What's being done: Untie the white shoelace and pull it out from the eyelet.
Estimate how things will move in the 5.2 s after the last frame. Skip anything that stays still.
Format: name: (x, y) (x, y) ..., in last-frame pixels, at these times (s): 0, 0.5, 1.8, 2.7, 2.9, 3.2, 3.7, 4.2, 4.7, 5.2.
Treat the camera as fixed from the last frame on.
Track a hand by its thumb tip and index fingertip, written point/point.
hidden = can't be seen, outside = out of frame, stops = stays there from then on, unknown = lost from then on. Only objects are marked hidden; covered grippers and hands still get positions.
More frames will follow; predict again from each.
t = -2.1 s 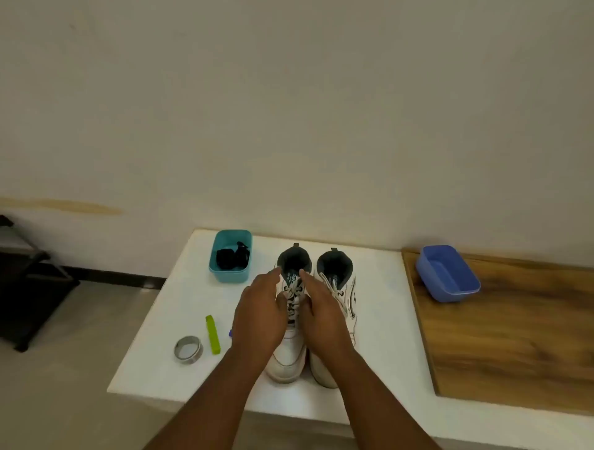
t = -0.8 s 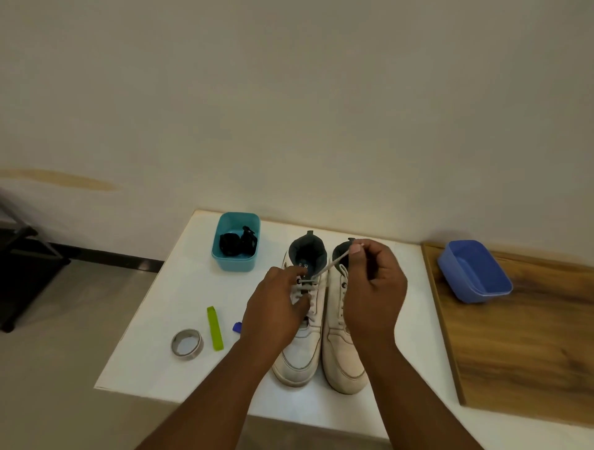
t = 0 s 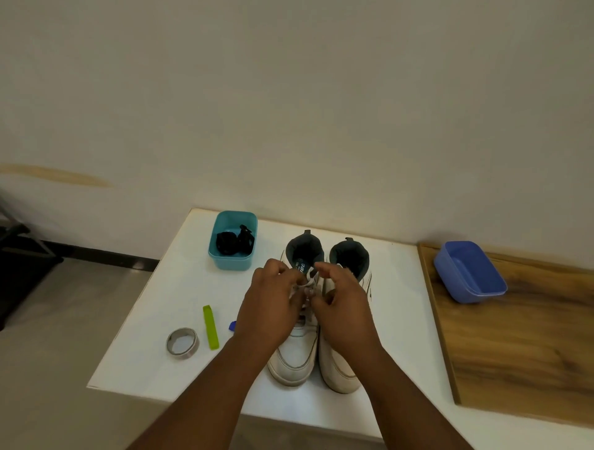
white shoelace: (306, 289) (293, 290) (291, 303) (298, 299) (295, 306) (296, 305) (327, 292) (305, 312) (307, 303) (295, 302)
left hand: (303, 284)/(302, 272) (245, 242)/(244, 240) (274, 278)/(288, 269) (274, 283)/(293, 268) (278, 280)/(292, 267) (279, 281)/(295, 267) (302, 284)/(304, 275) (306, 289)/(305, 284) (306, 283)/(303, 266) (243, 254)/(248, 253)
right hand: (313, 292)/(314, 263) (310, 291)/(306, 280) (303, 285)/(300, 281) (318, 275)/(317, 274) (303, 289)/(300, 275) (309, 284)/(306, 277) (391, 267)/(372, 270) (327, 282)/(315, 271) (329, 288)/(312, 279) (322, 287)/(311, 278)

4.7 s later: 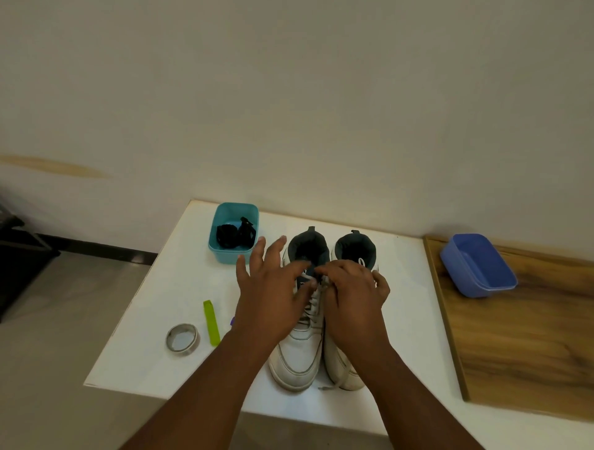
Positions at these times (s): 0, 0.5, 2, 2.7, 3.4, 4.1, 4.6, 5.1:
white shoelace: (310, 299) (299, 298) (303, 301) (295, 290) (284, 297) (307, 296) (311, 291) (316, 298)
left hand: (309, 277)/(306, 260) (244, 248)/(249, 246) (298, 272)/(299, 271) (253, 244)/(260, 241) (244, 255)/(243, 246) (282, 285)/(297, 263) (272, 289)/(293, 261) (296, 285)/(304, 275)
right hand: (333, 283)/(315, 274) (327, 281)/(315, 272) (335, 284)/(315, 271) (334, 284)/(317, 273) (315, 283)/(309, 289) (344, 274)/(333, 269) (384, 262)/(374, 260) (397, 257)/(395, 253)

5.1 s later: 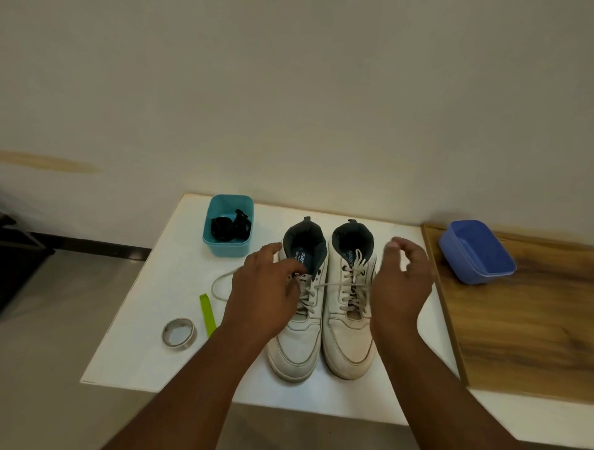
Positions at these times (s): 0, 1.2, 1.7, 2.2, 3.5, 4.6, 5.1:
white shoelace: (316, 288) (293, 292) (318, 283) (298, 297) (308, 294) (303, 287) (305, 298)
left hand: (296, 275)/(303, 265) (269, 271)/(293, 258) (275, 267)/(293, 256) (271, 267)/(291, 255) (297, 273)/(303, 260) (275, 250)/(280, 249) (293, 263)/(296, 260)
right hand: (398, 244)/(395, 239) (310, 276)/(305, 261) (383, 252)/(368, 248) (312, 277)/(311, 267) (321, 287)/(312, 266) (329, 281)/(314, 269) (333, 281)/(315, 267)

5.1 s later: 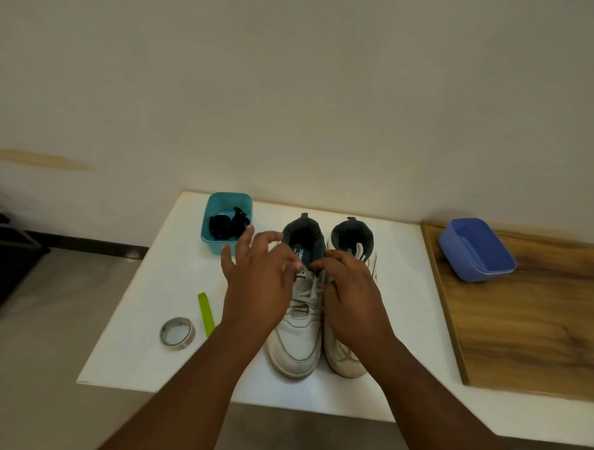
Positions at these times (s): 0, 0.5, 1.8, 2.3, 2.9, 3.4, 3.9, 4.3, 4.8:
white shoelace: (303, 297) (284, 290) (311, 298) (309, 298) (309, 301) (314, 303) (278, 285) (296, 295) (296, 301)
left hand: (292, 262)/(295, 259) (173, 222)/(171, 215) (295, 276)/(296, 275) (300, 278)/(299, 277) (303, 281)/(301, 278) (308, 288)/(311, 280) (209, 239)/(221, 234) (305, 292)/(292, 286) (289, 288)/(283, 289)
right hand: (333, 279)/(314, 266) (309, 287)/(300, 271) (328, 281)/(311, 273) (329, 279)/(313, 274) (328, 278)/(312, 273) (327, 280)/(311, 270) (328, 277)/(311, 272) (319, 280)/(310, 272) (317, 283)/(309, 276)

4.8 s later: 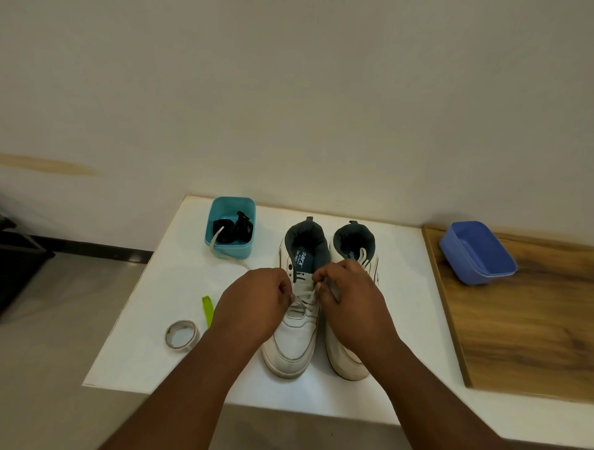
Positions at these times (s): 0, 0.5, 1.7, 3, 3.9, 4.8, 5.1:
white shoelace: (301, 302) (286, 299) (308, 287) (304, 302) (301, 295) (314, 293) (297, 299)
left hand: (293, 290)/(287, 291) (258, 292)/(247, 291) (275, 286)/(298, 269) (296, 288)/(300, 264) (277, 285)/(297, 254) (271, 281)/(290, 260) (270, 279)/(290, 259)
right hand: (321, 285)/(313, 278) (304, 287)/(317, 283) (359, 263)/(352, 257) (314, 282)/(308, 274) (324, 273)/(317, 274) (368, 256)/(369, 243) (314, 280)/(309, 282)

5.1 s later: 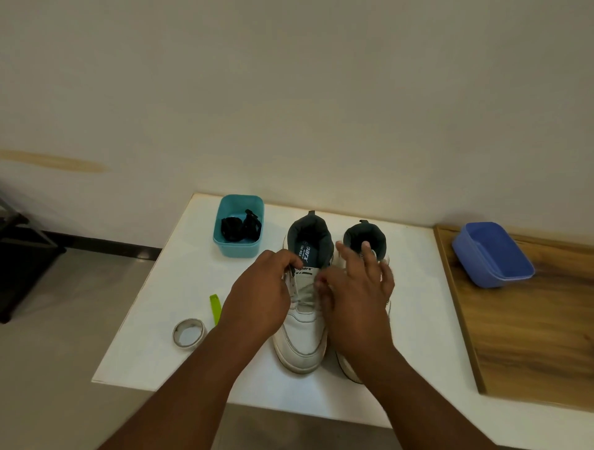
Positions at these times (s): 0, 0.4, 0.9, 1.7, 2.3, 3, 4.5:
white shoelace: (306, 301) (341, 297) (348, 301) (316, 299) (312, 302) (313, 300) (293, 306)
left hand: (279, 280)/(300, 260) (298, 271)/(302, 258) (315, 288)/(314, 283) (306, 274)/(305, 271) (304, 280)/(306, 276) (293, 282)/(306, 251) (255, 256)/(258, 232)
right hand: (324, 281)/(318, 283) (412, 246)/(401, 240) (450, 254)/(406, 276) (337, 286)/(322, 280) (341, 279)/(326, 277) (336, 285)/(315, 262) (319, 290)/(310, 277)

